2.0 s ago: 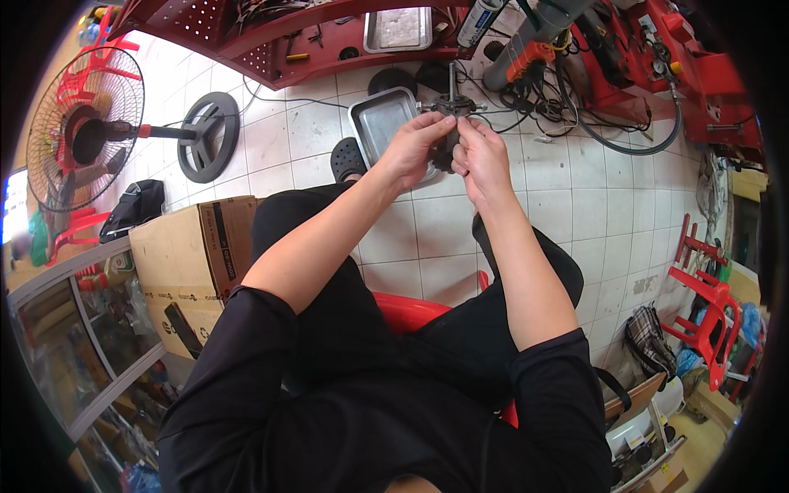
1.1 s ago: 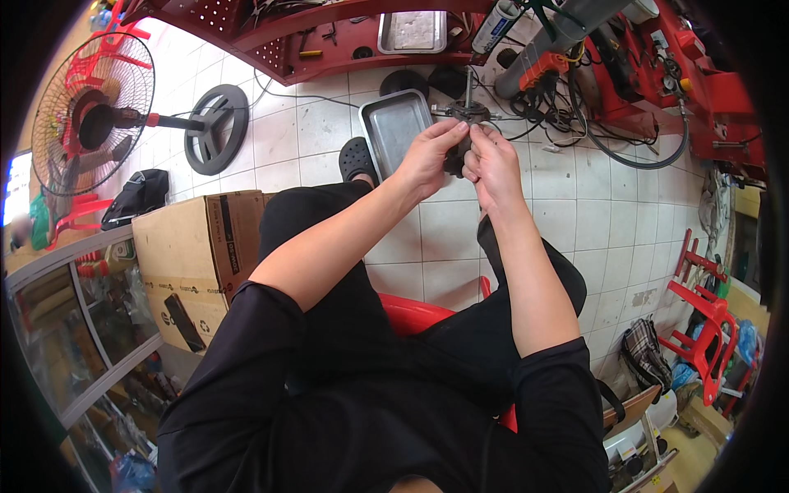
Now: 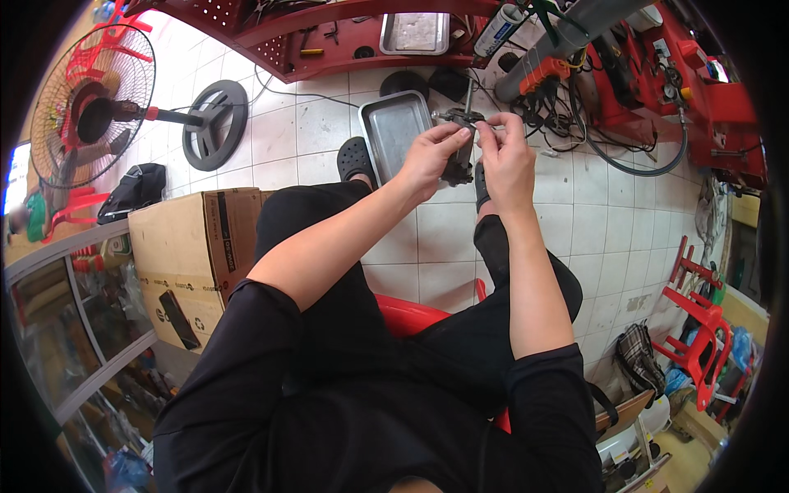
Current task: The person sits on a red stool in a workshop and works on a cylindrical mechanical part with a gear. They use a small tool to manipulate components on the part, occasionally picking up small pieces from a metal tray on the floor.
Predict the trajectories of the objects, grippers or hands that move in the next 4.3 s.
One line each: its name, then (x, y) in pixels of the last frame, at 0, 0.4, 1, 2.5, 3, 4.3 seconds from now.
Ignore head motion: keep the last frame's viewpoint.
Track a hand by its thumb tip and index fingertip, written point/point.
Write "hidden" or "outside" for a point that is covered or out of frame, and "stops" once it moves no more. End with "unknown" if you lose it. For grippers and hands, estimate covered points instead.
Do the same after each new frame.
right hand: (482, 127)/(490, 133) (480, 128)/(488, 129) (482, 126)/(495, 151) (484, 137)/(497, 137) (487, 134)/(497, 153) (489, 147)/(498, 144)

